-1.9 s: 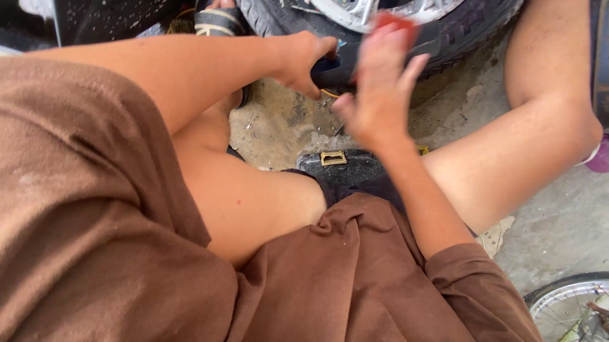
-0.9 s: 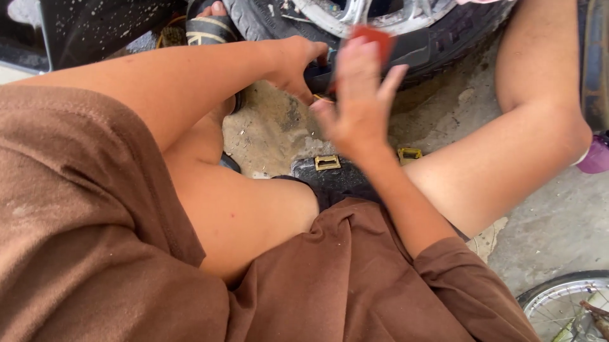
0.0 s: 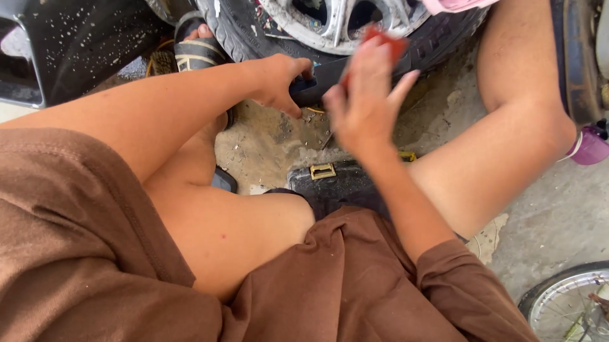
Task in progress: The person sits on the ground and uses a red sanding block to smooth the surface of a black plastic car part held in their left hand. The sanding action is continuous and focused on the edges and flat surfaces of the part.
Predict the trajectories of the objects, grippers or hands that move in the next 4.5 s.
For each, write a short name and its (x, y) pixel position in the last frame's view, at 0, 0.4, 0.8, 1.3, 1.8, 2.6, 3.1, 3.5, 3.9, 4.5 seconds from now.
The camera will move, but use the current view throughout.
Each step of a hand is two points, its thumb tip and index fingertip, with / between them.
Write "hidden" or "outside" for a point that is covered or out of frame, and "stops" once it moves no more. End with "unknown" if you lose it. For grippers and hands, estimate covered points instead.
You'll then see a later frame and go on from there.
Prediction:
red sanding block: (374, 59) (395, 51) (402, 46) (338, 78) (401, 49) (401, 50) (391, 50) (403, 48) (406, 50) (329, 80)
right hand: (331, 89)/(359, 47) (351, 70)/(386, 34) (344, 76)/(382, 39) (299, 115)/(334, 63) (348, 76)/(380, 38) (351, 74)/(385, 37) (340, 81)/(373, 40) (354, 75)/(384, 38) (362, 77)/(391, 39) (293, 121)/(321, 69)

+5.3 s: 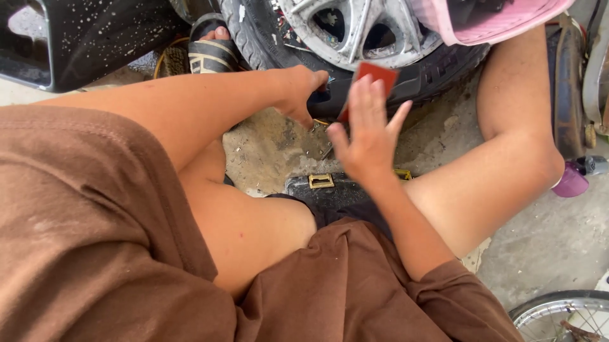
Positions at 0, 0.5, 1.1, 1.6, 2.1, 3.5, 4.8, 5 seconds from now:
red sanding block: (367, 92) (421, 68) (379, 86) (415, 75) (387, 75) (333, 93) (335, 103) (408, 70)
right hand: (338, 120)/(363, 81) (367, 92)/(398, 58) (343, 110)/(376, 74) (366, 87)/(404, 57) (344, 101)/(378, 63) (301, 131)/(323, 85) (305, 139)/(330, 94) (365, 92)/(393, 62)

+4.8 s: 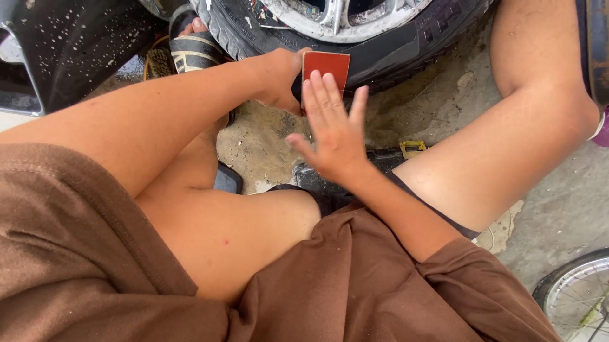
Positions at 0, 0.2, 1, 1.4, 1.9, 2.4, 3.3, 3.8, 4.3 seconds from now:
red sanding block: (325, 82) (403, 30) (381, 38) (374, 44) (374, 44) (374, 44) (374, 44) (374, 44) (387, 34)
left hand: (301, 117)/(308, 62) (305, 117)/(306, 71) (323, 110)/(307, 73) (329, 94)/(307, 70) (328, 93)/(307, 68) (329, 95)/(306, 70) (328, 96)/(305, 70) (326, 97)/(303, 68) (305, 112)/(304, 71)
right hand: (293, 128)/(314, 74) (352, 66)/(380, 25) (346, 65)/(364, 23) (326, 251)/(323, 232) (310, 242)/(301, 239) (338, 258)/(337, 261) (354, 261)/(346, 266) (361, 80)/(381, 30) (347, 74)/(372, 28)

